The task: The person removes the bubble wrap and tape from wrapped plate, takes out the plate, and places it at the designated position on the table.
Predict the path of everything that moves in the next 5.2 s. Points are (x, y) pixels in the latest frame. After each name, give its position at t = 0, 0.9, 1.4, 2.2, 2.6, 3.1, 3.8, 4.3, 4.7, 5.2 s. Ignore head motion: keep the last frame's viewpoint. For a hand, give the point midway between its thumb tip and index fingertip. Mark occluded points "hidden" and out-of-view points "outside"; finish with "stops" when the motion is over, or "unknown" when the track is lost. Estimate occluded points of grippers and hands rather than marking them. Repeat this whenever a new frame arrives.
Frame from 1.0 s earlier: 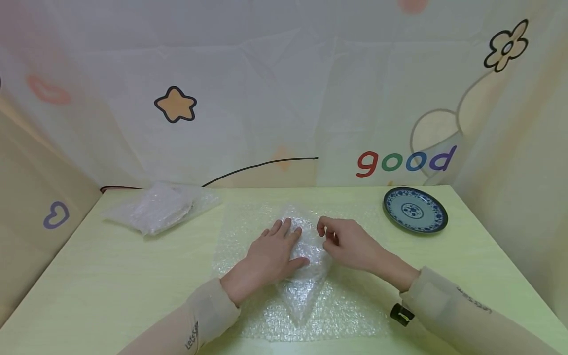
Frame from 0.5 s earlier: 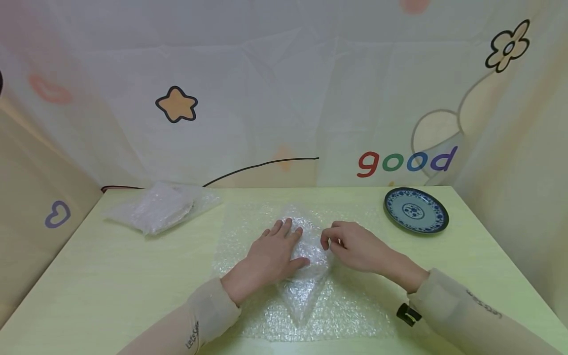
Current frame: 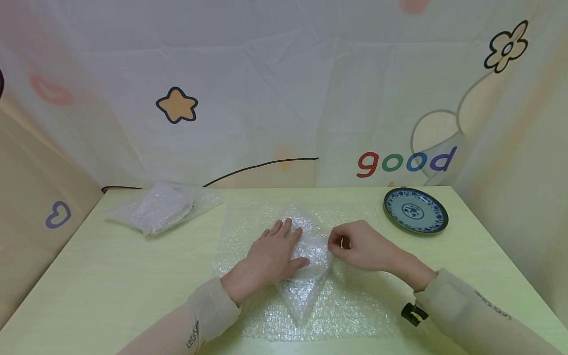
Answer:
strip of clear tape: (329, 247) (346, 251) (352, 248) hidden hidden hidden hidden hidden hidden hidden
right hand: (331, 245) (348, 248) (352, 245) (322, 243) (321, 246) (320, 248) (317, 248) (319, 242) stops

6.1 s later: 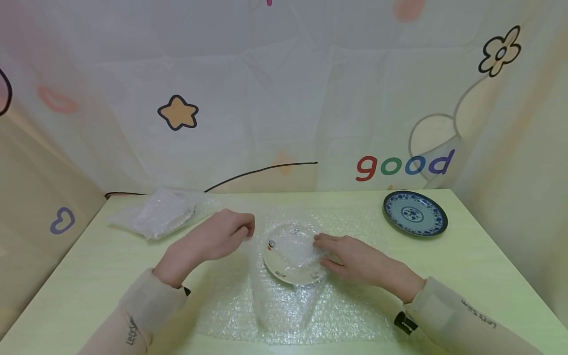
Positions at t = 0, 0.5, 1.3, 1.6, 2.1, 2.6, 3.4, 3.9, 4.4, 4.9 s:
clear bubble wrap sheet: (280, 265) (274, 266) (268, 268) (268, 268) (268, 269) (271, 268) (273, 267) (276, 267) (279, 267) (282, 266)
left hand: (253, 229) (253, 242) (251, 256) (253, 257) (261, 257) (263, 259) unknown

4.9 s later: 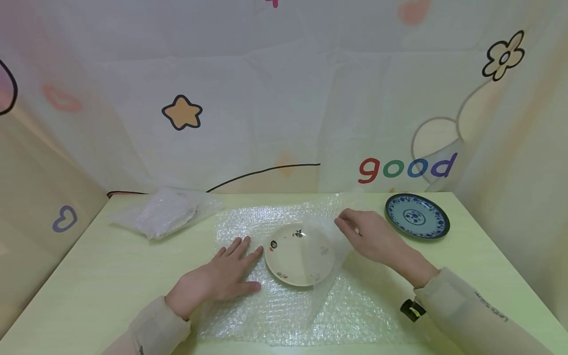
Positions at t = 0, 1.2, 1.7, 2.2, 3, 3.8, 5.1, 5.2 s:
clear bubble wrap sheet: (284, 267) (291, 266) (295, 266) (299, 266) (299, 266) (298, 262) stops
right hand: (336, 222) (354, 227) (357, 239) (363, 259) (355, 269) (350, 252) (315, 225) (314, 225)

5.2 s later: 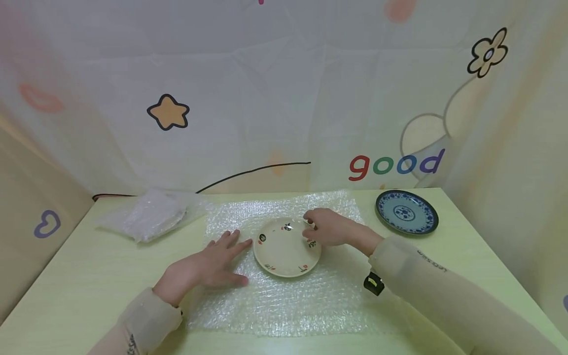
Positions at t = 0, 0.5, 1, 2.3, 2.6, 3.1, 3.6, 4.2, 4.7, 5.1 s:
cream plate with small printed motifs: (287, 248) (287, 248) (288, 249) (338, 222) (359, 216) (385, 209) (404, 209) (411, 211) stops
right hand: (306, 224) (307, 222) (311, 226) (361, 214) (381, 212) (407, 211) (427, 213) (433, 217) stops

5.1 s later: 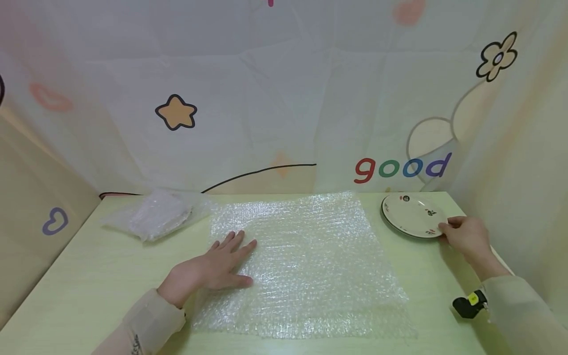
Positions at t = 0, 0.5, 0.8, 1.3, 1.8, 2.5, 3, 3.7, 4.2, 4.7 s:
bubble-wrapped plate bundle: (161, 214) (161, 214) (161, 214) (161, 214) (161, 214) (161, 214) (161, 214) (161, 213) (159, 218) (154, 228)
right hand: (437, 221) (425, 209) (404, 207) (367, 221) (341, 250) unknown

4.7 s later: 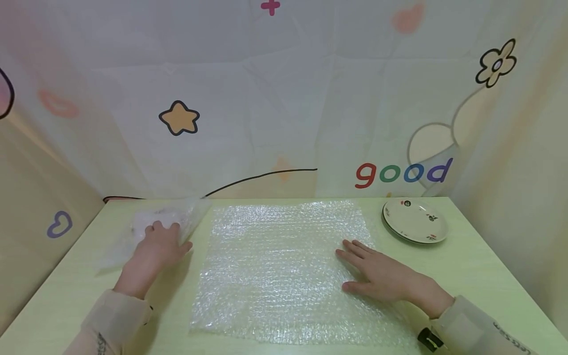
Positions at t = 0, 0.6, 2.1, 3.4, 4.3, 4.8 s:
bubble-wrapped plate bundle: (157, 231) (162, 244) (168, 250) (161, 247) (208, 254) (223, 258)
left hand: (193, 234) (199, 230) (159, 230) (148, 227) (197, 230) (213, 230)

